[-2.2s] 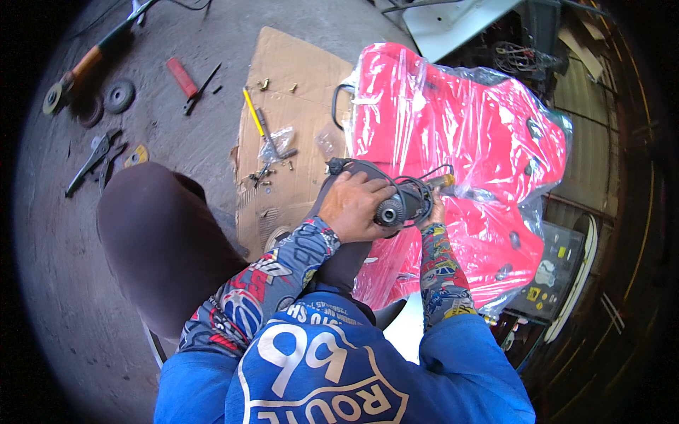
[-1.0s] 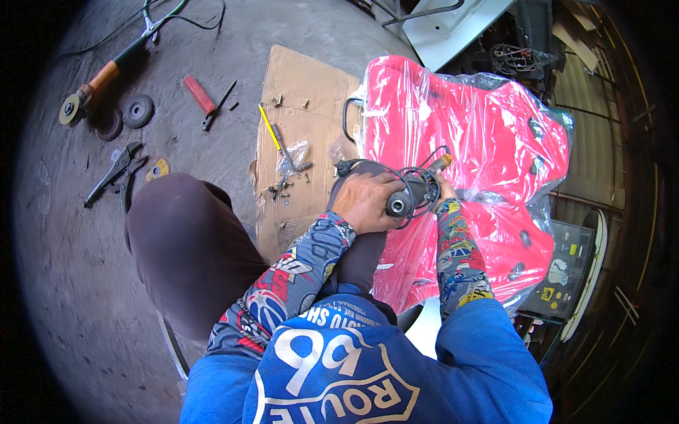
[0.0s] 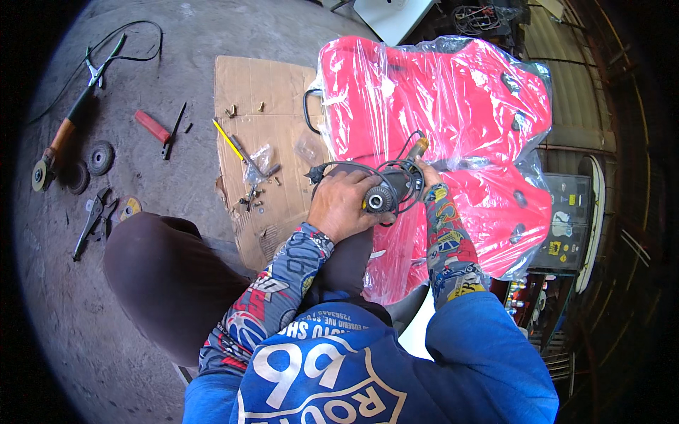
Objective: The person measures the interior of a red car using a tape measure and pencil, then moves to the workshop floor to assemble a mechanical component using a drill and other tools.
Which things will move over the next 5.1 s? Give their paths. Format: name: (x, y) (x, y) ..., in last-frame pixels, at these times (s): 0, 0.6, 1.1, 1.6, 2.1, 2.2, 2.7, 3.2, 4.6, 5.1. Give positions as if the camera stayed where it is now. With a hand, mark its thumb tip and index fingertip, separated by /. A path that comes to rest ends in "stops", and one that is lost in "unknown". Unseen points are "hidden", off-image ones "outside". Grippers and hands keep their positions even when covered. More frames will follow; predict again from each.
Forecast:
left hand: (389, 221)/(377, 180) (393, 228)/(386, 187) (389, 220)/(378, 184) (382, 217)/(374, 181) (382, 211)/(372, 178) (381, 211)/(371, 177) (383, 215)/(374, 180) (378, 212)/(368, 177) (384, 225)/(376, 188) (378, 210)/(368, 178)
right hand: (418, 154)/(407, 160) (418, 160)/(409, 165) (419, 159)/(410, 163) (418, 159)/(411, 163) (418, 156)/(410, 161) (418, 156)/(411, 160) (416, 156)/(407, 159) (417, 156)/(407, 159) (421, 168)/(409, 169) (419, 159)/(409, 161)

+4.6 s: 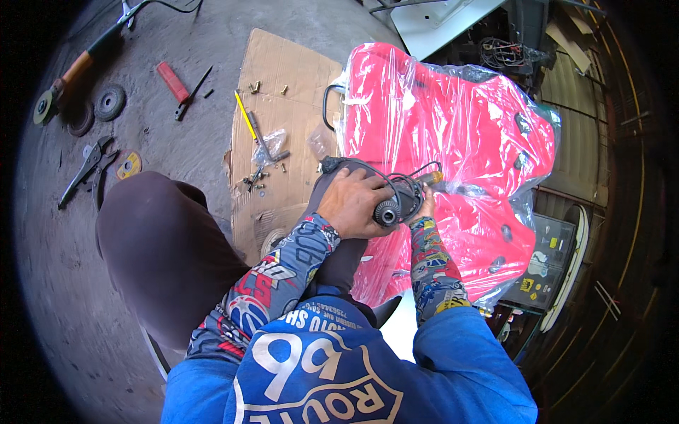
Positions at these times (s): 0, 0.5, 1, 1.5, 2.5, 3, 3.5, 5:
yellow and grey corded drill: (404, 201) (400, 191) (398, 192) (399, 197) (380, 205) (376, 205) (376, 199) (402, 212)
loose metal drill chuck: hidden hidden hidden hidden (428, 215) (429, 214) (431, 216) (406, 247)
left hand: (390, 229)/(389, 193) (387, 214)/(384, 182) (388, 215)/(384, 180) (394, 216)/(387, 182) (343, 162)/(337, 168) (339, 162)/(336, 173) (338, 159)/(333, 167) (383, 255)/(392, 220)
right hand: (424, 182)/(413, 181) (425, 173)/(415, 173) (426, 172)/(417, 173) (426, 181)/(417, 181) (440, 212)/(437, 200) (440, 210)/(433, 200) (447, 215)/(438, 208) (387, 240)/(403, 214)

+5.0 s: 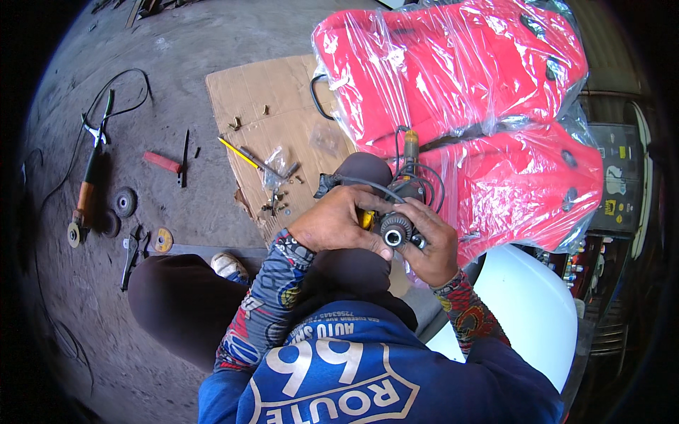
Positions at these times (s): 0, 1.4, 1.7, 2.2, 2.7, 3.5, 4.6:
yellow and grey corded drill: (401, 201) (391, 198) (391, 197) (391, 193) (397, 196) (392, 192) (376, 193)
loose metal drill chuck: (418, 241) (405, 233) (402, 230) (413, 228) (428, 233) (422, 222) (398, 168)
left hand: (385, 261)/(394, 213) (373, 252)/(384, 211) (371, 249)/(380, 210) (381, 248)/(385, 205) (396, 254)/(385, 210) (388, 239)/(377, 201) (321, 151)/(336, 161)
right hand: (396, 237)/(400, 204) (390, 236)/(386, 200) (389, 232)/(384, 197) (394, 229)/(389, 193) (406, 232)/(400, 201) (400, 224)/(393, 192) (370, 148)/(351, 134)

